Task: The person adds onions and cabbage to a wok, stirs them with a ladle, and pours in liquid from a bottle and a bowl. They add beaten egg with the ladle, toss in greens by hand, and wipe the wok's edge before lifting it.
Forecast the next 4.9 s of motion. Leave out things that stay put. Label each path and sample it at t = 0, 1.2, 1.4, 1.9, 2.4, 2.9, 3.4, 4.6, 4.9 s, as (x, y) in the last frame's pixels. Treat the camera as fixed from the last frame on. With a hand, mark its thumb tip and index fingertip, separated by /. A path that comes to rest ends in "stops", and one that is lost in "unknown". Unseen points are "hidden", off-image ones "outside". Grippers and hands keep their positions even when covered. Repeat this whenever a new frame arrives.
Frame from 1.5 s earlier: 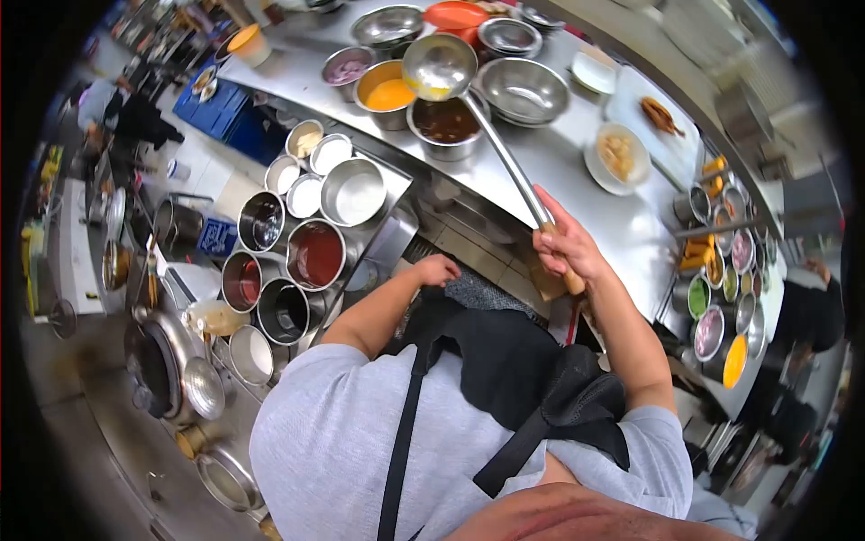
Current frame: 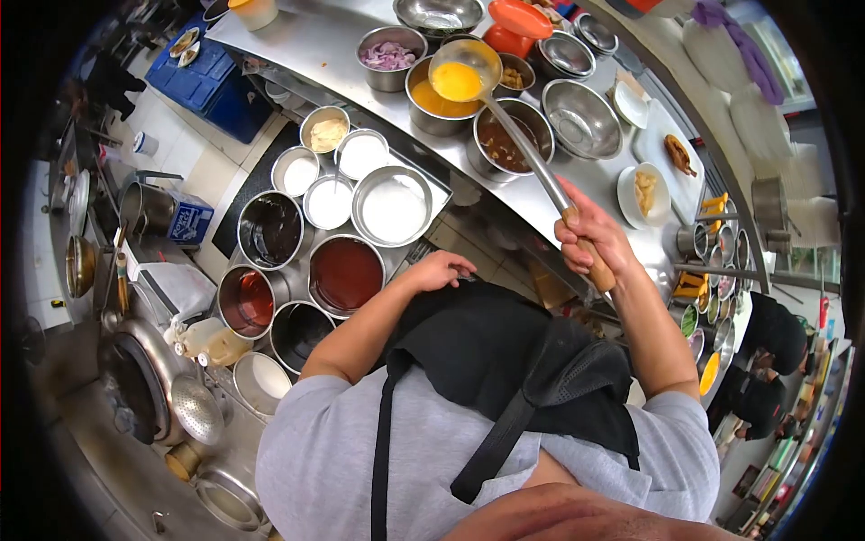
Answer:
long steel ladle with wooden grip: (520, 141) (526, 163) (549, 179) (571, 304) (474, 524) outside outside outside outside
left hand: (451, 277)/(471, 271) (447, 273)/(467, 262) (449, 282)/(465, 268) (466, 352)/(468, 327) (461, 501)/(447, 496) (489, 505)/(475, 501) (485, 478)/(475, 474) (512, 469)/(501, 468) (516, 461)/(503, 460)
right hand: (573, 221)/(557, 182) (592, 244)/(564, 206) (619, 264)/(590, 221) (656, 332)/(618, 297) (563, 488)/(511, 480) outside outside outside outside

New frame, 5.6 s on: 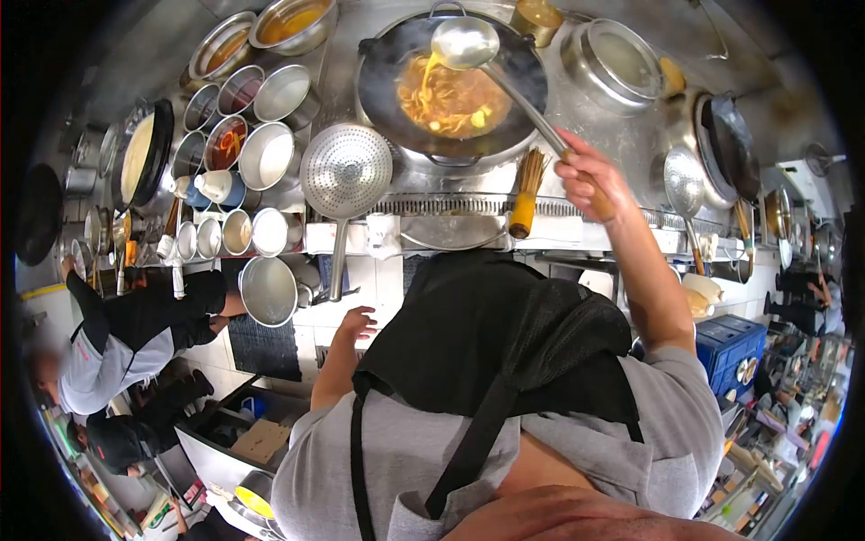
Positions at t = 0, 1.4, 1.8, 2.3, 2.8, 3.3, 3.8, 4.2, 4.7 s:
long steel ladle with wooden grip: (524, 105) (637, 106) (683, 167) (582, 196) (567, 229) (563, 237) (559, 229) stops
left hand: (368, 322)/(376, 310) (388, 307)/(393, 296) (373, 309)/(381, 297) (382, 332)/(381, 321) (427, 448)/(419, 440) (341, 527)/(346, 525) (329, 520)/(331, 520) (333, 521)/(338, 522) (334, 532)/(338, 533)
right hand: (574, 162)/(556, 132) (658, 145)/(656, 136) (668, 215)/(682, 197) (571, 266)/(571, 237) (528, 313)/(507, 308) (485, 334)/(470, 326) (488, 329)/(475, 318) (502, 329)/(489, 317) (494, 338)/(481, 327)

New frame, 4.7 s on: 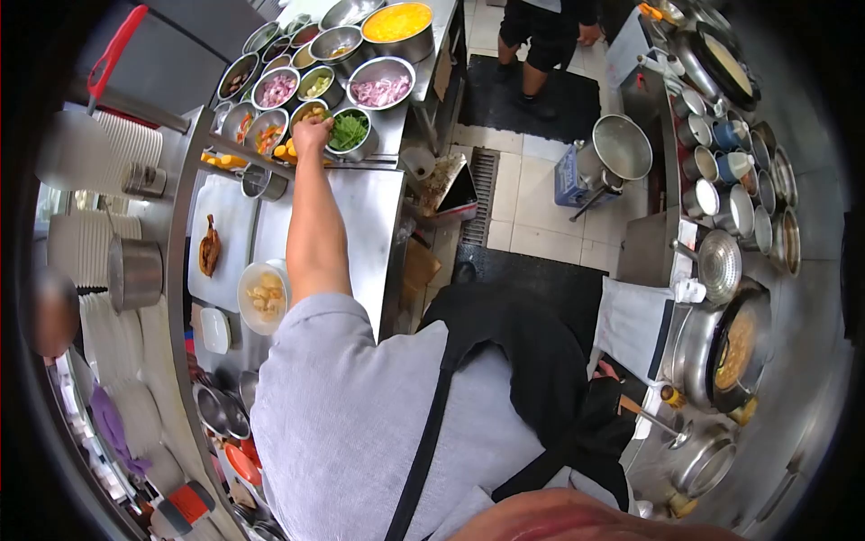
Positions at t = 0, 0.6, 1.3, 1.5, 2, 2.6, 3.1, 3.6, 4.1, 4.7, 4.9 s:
long steel ladle with wooden grip: (655, 421) (655, 421) (664, 441) (635, 451) (660, 454) (800, 357) (795, 258) (786, 362) (722, 410) (668, 441) (655, 435)
folded white cloth: (689, 291) (689, 291) (689, 291) (689, 291) (689, 291) (689, 291) (689, 291) (689, 291) (693, 293) (739, 298) (725, 330)
handful of chopped greens: (315, 119) (389, 112) (780, 363) (789, 376) (744, 367) hidden hidden hidden hidden hidden hidden
left hand: (333, 122)/(325, 128) (398, 108)/(394, 116) (773, 368)/(779, 359) (784, 376)/(788, 372) (754, 356)/(768, 355) (759, 378)/(767, 397) (804, 312)/(803, 311) (726, 271)/(725, 266) (685, 299)/(701, 280) (746, 302)/(741, 299) (735, 332)/(726, 330)
right hand: (594, 374)/(600, 360) (586, 408)/(590, 400) (638, 434)/(638, 429) (615, 454)/(614, 451) (626, 456)/(624, 456) (773, 377)/(777, 372) (803, 261)/(803, 267) (765, 412)/(777, 401) (684, 443)/(706, 440) (625, 437)/(644, 441) (612, 428)/(629, 428)

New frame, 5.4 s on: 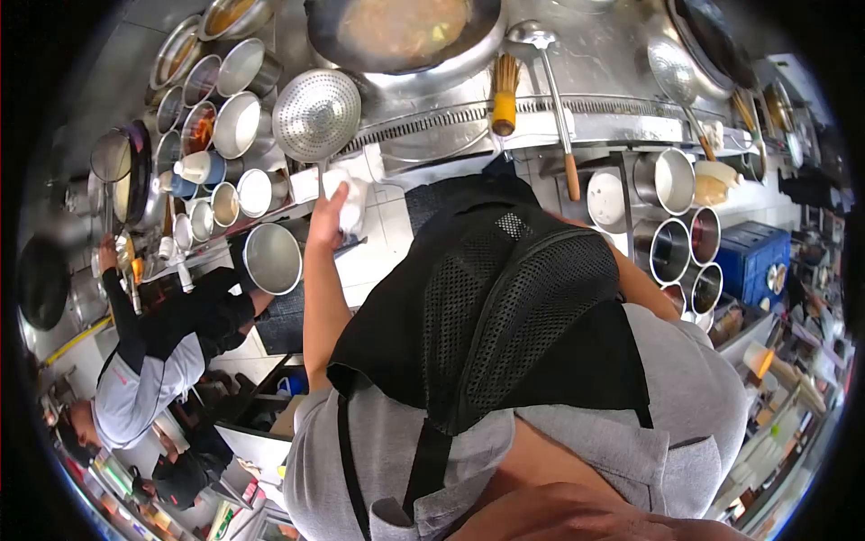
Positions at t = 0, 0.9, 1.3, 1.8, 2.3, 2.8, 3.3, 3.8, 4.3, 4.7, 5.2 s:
long steel ladle with wooden grip: (556, 101) (556, 101) (556, 101) (556, 101) (561, 91) (628, 119) (631, 332) (529, 466) (515, 460) (538, 400) (514, 396)
black wok with stir-fry: (403, 20) (403, 20) (403, 20) (405, 13) (410, 15) (413, 17) (576, 131) (601, 333) (571, 367) (559, 358) (555, 349)
folded white cloth: (347, 200) (347, 142) (405, 79) (408, 68) (413, 77) (348, 93) (443, 205) (507, 342) (507, 354) (515, 330) (521, 311)
left hand: (342, 183)/(349, 182) (335, 120)/(353, 122) (385, 59)/(409, 68) (398, 56)/(407, 68) (410, 70)/(423, 72) (356, 86)/(360, 88) (454, 194)/(465, 187) (515, 339)/(516, 341) (511, 352)/(514, 351) (512, 331)/(516, 332) (517, 312)/(519, 313)
right hand: (552, 224)/(547, 212) (543, 219)/(550, 209) (583, 214)/(589, 201) (580, 174)/(583, 162) (561, 163)/(569, 157) (556, 222)/(567, 213) (521, 400)/(546, 387) (452, 467)/(470, 465) (451, 455)/(470, 459) (488, 397)/(522, 413) (429, 413)/(471, 420)

